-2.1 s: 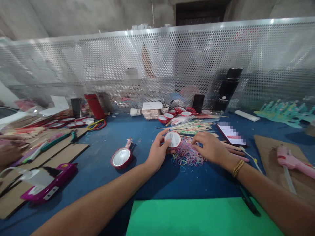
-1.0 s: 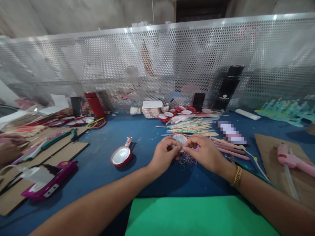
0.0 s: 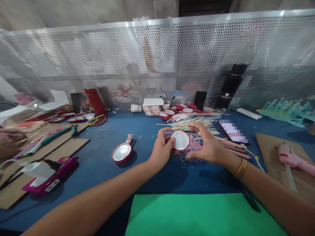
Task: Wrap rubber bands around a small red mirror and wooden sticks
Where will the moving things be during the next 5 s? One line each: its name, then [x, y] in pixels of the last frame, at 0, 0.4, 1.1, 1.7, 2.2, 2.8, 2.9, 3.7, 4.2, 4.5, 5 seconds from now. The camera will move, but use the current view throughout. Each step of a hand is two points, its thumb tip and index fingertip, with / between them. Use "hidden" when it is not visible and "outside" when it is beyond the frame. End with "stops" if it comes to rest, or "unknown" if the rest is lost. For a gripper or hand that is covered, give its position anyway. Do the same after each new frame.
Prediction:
small round red mirror: [180, 141] [184, 145] [189, 147] [193, 148] [191, 147] [180, 138] [181, 140] [188, 143] [190, 140] stops
left hand: [178, 137]/[172, 131] [181, 140]/[178, 142] [187, 143]/[182, 145] [190, 144]/[184, 147] [186, 143]/[182, 146] [177, 135]/[174, 137] [178, 136]/[175, 138] [184, 144]/[181, 143] [187, 151]/[185, 133] [188, 153]/[185, 134] [188, 154]/[184, 135]
right hand: [186, 156]/[190, 125] [184, 164]/[185, 130] [186, 170]/[182, 136] [186, 171]/[181, 138] [184, 164]/[183, 137] [190, 136]/[184, 131] [189, 137]/[184, 130] [191, 136]/[188, 133] [194, 134]/[191, 131] stops

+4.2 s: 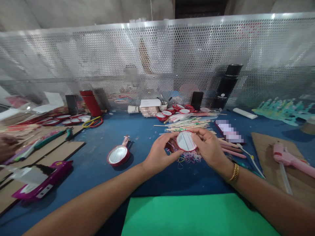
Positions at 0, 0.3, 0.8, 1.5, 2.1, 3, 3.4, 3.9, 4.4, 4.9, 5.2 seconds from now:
small round red mirror: [187, 141] [187, 142] [187, 143] [179, 141] [176, 146] [178, 146] [178, 148] [177, 149] [174, 148] [175, 147] [170, 147]
left hand: [183, 152]/[181, 134] [184, 154]/[181, 136] [184, 155]/[180, 137] [175, 139]/[175, 132] [174, 137]/[175, 138] [181, 157]/[179, 134] [176, 145]/[176, 137] [180, 152]/[178, 138] [172, 139]/[174, 141] [178, 167]/[175, 136] [175, 162]/[173, 137]
right hand: [190, 135]/[187, 132] [191, 135]/[187, 133] [191, 135]/[188, 133] [187, 139]/[182, 131] [181, 144]/[177, 135] [183, 145]/[177, 134] [183, 147]/[177, 138] [183, 148]/[176, 141] [179, 158]/[174, 138] [179, 157]/[174, 137] [181, 156]/[174, 136]

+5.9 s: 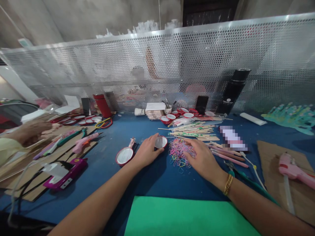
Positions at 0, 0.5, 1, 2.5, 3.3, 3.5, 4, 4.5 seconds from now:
flat wooden craft stick: hidden hidden hidden hidden [202, 147] [202, 147] [204, 137] [205, 126]
left hand: [163, 149]/[160, 135] [163, 153]/[159, 135] [161, 149]/[160, 137] [178, 165]/[181, 147] [182, 172]/[189, 155] [183, 173]/[191, 157] [191, 177]/[202, 166] [210, 172]/[217, 164]
right hand: [186, 151]/[184, 140] [185, 152]/[184, 141] [185, 152]/[184, 141] [201, 145]/[198, 146] [208, 143]/[204, 145] [208, 143]/[204, 145] [204, 135]/[202, 137] [207, 129]/[205, 130]

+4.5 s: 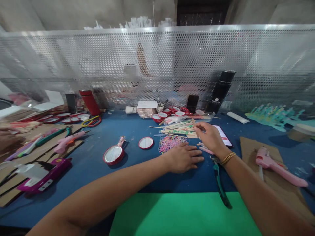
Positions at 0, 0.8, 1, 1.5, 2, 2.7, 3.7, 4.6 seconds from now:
flat wooden craft stick: [194, 124] [176, 145] [172, 139] [176, 154] [172, 152] [172, 151] [167, 152] [168, 149]
peach-colored pen: hidden hidden hidden hidden hidden [184, 149] hidden [200, 128]
left hand: [197, 167]/[204, 159] [181, 145]/[182, 148] [175, 141]/[178, 147] [176, 154]/[178, 171] [176, 156]/[179, 165] [178, 153]/[173, 162] [176, 153]/[175, 163] [168, 149]/[176, 156]
right hand: [195, 127]/[194, 127] [181, 136]/[177, 138] [203, 119]/[199, 118] [208, 119]/[206, 119] [210, 140]/[211, 142] [179, 152]/[177, 150] unknown

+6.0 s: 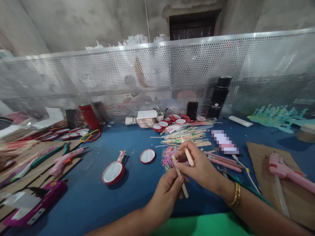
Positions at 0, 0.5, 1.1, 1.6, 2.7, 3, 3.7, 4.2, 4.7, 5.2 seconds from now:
flat wooden craft stick: [180, 177] [182, 183] [181, 183] [178, 180] [179, 179] [177, 178] stops
peach-colored pen: [188, 154] [186, 154] [187, 155] [193, 150] [193, 157] [191, 159] [190, 161] stops
left hand: [185, 176]/[187, 184] [186, 177]/[187, 182] [185, 175]/[186, 184] [181, 171]/[183, 180] [179, 168]/[183, 177] [179, 168]/[182, 174] [181, 170]/[183, 176] stops
right hand: [177, 165]/[179, 154] [178, 164]/[177, 154] [180, 163]/[177, 154] [185, 150]/[184, 149] [183, 156]/[182, 157] [182, 158]/[183, 162] [181, 160]/[182, 164] stops

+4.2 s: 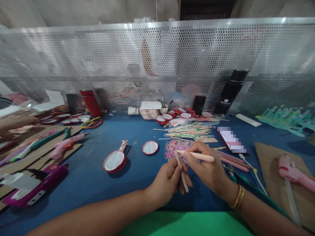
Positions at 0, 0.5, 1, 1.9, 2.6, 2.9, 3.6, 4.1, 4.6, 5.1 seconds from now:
right hand: [187, 153]/[189, 157] [187, 153]/[188, 157] [186, 154]/[188, 158] [185, 154]/[187, 159] [187, 153]/[189, 158] [186, 153]/[189, 158] [187, 152]/[183, 151] [188, 154]/[184, 148] stops

